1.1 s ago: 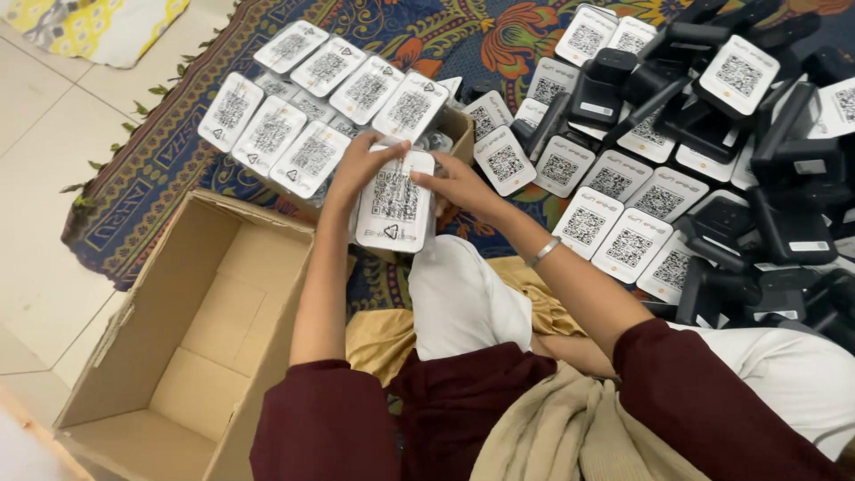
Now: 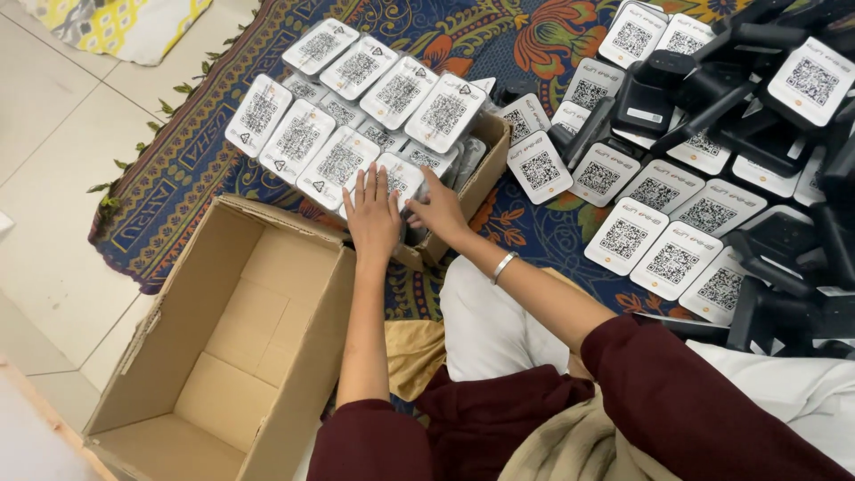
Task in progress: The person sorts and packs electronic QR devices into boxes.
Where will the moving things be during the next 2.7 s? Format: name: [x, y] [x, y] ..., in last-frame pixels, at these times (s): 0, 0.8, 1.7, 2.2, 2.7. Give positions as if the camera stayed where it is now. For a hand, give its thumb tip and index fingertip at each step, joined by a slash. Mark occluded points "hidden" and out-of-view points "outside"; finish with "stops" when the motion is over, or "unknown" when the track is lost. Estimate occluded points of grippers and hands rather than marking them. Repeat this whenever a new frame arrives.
plastic-wrapped white QR device: [393, 183] [364, 195] stops
clear plastic bag: hidden hidden outside [684, 263] [709, 277]
left hand: [394, 192]/[381, 168] [835, 217]/outside outside [633, 233]/[643, 218] [625, 232]/[642, 225]
right hand: [409, 199]/[420, 164] outside outside [761, 270]/[745, 258] [835, 313]/[781, 285]

